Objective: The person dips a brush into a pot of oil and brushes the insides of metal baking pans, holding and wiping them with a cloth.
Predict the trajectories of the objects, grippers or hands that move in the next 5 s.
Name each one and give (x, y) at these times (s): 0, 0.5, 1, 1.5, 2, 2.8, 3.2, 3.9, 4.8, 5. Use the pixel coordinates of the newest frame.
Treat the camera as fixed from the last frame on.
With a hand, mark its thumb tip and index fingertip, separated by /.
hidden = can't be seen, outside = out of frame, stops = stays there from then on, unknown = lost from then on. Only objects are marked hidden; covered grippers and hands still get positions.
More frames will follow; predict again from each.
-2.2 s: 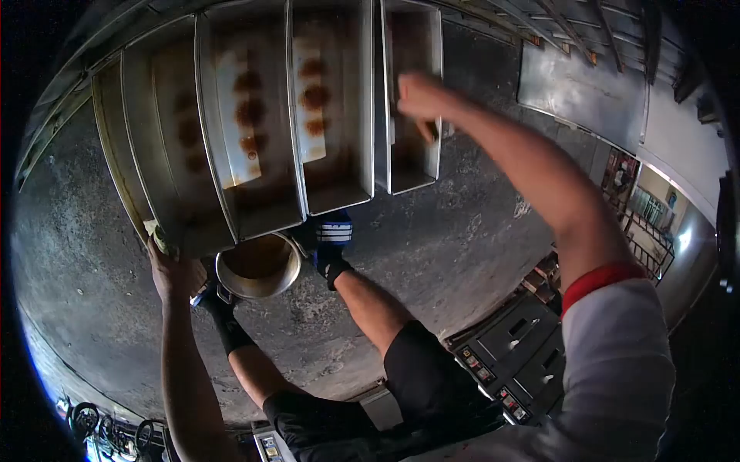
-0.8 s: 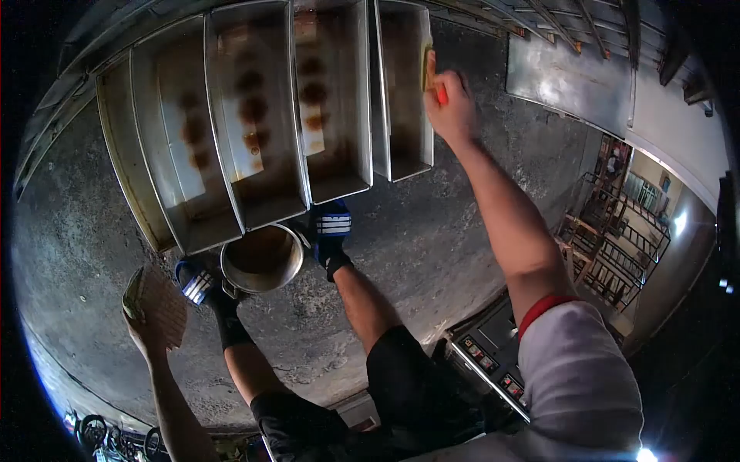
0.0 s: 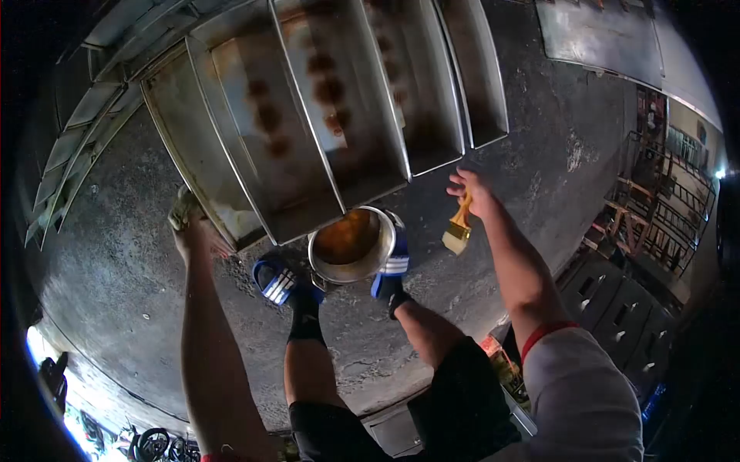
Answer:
wooden brush with red-tipped handle: (459, 224) (420, 198) (370, 412) (124, 418) (60, 278) (357, 314) (424, 198) (360, 248) (250, 213) (259, 199)
folded pale green cloth: (191, 217) (184, 229) (170, 436) (106, 390) (66, 344) (164, 331) (195, 228) (244, 279) (301, 340) (297, 340)
metal tray with four loaf pans: (330, 106) (320, 125) (217, 300) (75, 263) (65, 136) (53, 113) stops
left hand: (193, 208)/(183, 207) (196, 222)/(184, 227) (174, 429)/(165, 424) (78, 395)/(77, 388) (49, 338)/(46, 328) (153, 325)/(148, 312) (196, 216)/(189, 209) (241, 282)/(224, 274) (305, 359)/(297, 343) (303, 361)/(294, 344)
right hand: (460, 170)/(458, 174) (451, 159)/(448, 158) (375, 374)/(379, 362) (106, 389)/(109, 378) (44, 207)/(46, 204) (343, 301)/(348, 297) (402, 146)/(407, 151) (357, 280)/(352, 265) (262, 229)/(266, 216) (269, 213)/(273, 201)

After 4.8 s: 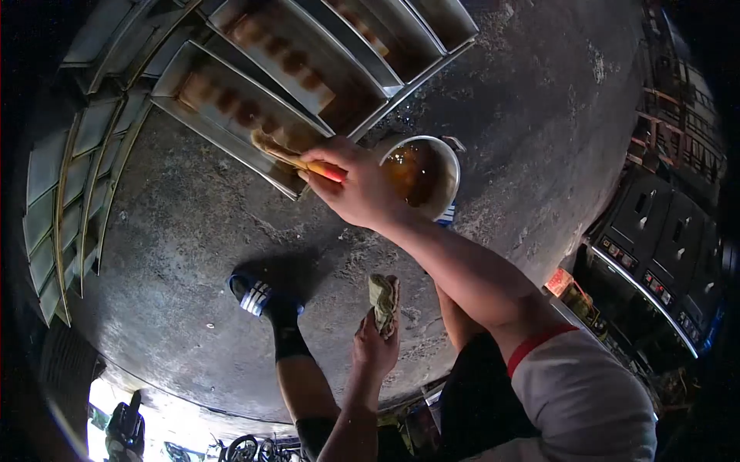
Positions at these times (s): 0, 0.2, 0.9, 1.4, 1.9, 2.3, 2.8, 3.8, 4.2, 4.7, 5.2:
wooden brush with red-tipped handle: (296, 159) (305, 128) (413, 165) (441, 185) (422, 32) outside (264, 81) (449, 99) (467, 95) (572, 347) outside
folded pale green cloth: (384, 303) (379, 304) (394, 297) (400, 296) (402, 285) (400, 292) (379, 296) (230, 194) hidden hidden hidden
metal tray with four loaf pans: (310, 67) (310, 67) (310, 67) (310, 67) (310, 67) (310, 67) (310, 67) (319, 70) (321, 61) (285, 276) (71, 330)
left hand: (393, 323)/(380, 307) (391, 326)/(377, 309) (403, 315)/(389, 301) (409, 312)/(394, 297) (411, 306)/(394, 289) (410, 308)/(396, 292) (385, 311)/(375, 298) (245, 185)/(244, 187) (238, 212)/(239, 206) (229, 403)/(229, 392) (117, 436)/(116, 426)
right hand: (315, 174)/(316, 157) (321, 141)/(323, 124) (429, 186)/(429, 175) (461, 183)/(460, 178) (431, 32)/(435, 23) outside (277, 97)/(276, 87) (440, 60)/(442, 62) (478, 46)/(481, 47) (613, 262)/(616, 251) unknown

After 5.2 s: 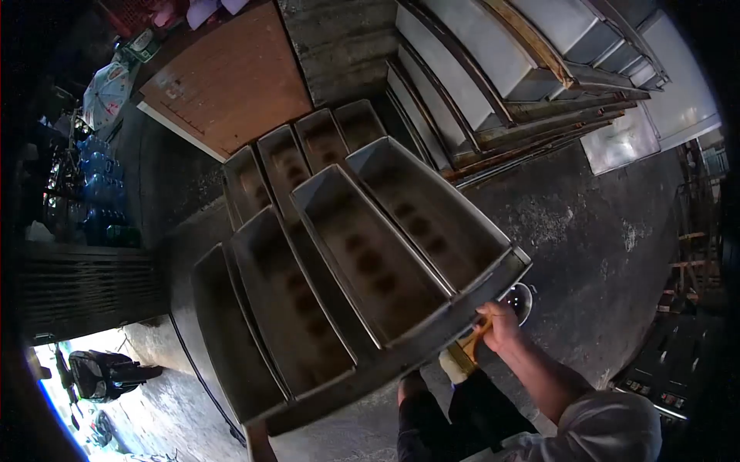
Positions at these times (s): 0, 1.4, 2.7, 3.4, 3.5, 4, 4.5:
wooden brush with red-tipped handle: (467, 346) (219, 172) hidden (207, 162) (185, 153) (219, 167) (226, 205)
folded pale green cloth: hidden (218, 273) (225, 273) (219, 259) stops
metal tray with four loaf pans: (353, 277) (308, 180) stops
left hand: (241, 364)/(238, 360) (221, 274)/(219, 273) (230, 265)/(222, 258) (234, 268)/(220, 256) stops
right hand: (482, 305)/(486, 301) (216, 175)/(215, 171) (201, 184)/(202, 183) (209, 161)/(208, 163) (192, 152)/(189, 154) (219, 171)/(219, 165) (227, 212)/(228, 204)

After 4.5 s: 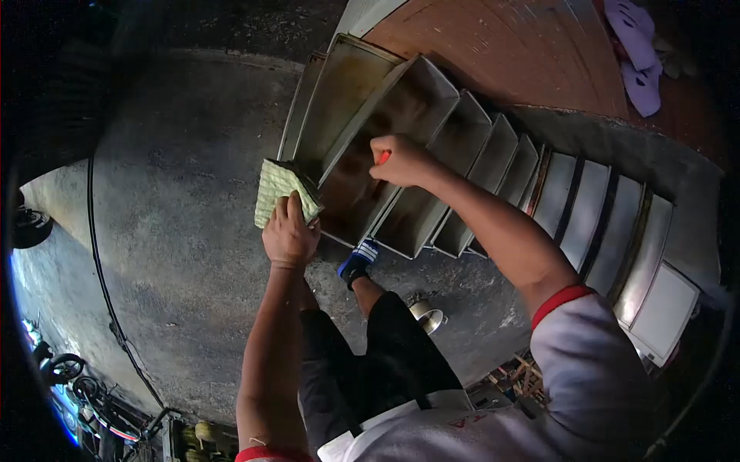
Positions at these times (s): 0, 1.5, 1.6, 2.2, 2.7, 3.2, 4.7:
wooden brush with red-tipped handle: (383, 159) (427, 228) (421, 241) (463, 149) (413, 198) (492, 100) (490, 141)
folded pale green cloth: (286, 192) (290, 200) (292, 204) (305, 204) (293, 199) stops
left hand: (313, 219)/(294, 192) (305, 227)/(285, 204) (308, 224)/(285, 201) (319, 221)/(298, 192) (317, 227)/(292, 197) (321, 227)/(303, 198) (321, 226)/(302, 197)
right hand: (378, 171)/(388, 163) (431, 233)/(429, 227) (419, 240)/(419, 234) (462, 156)/(461, 154) (414, 187)/(407, 181) (490, 100)/(494, 96) (470, 142)/(473, 139)

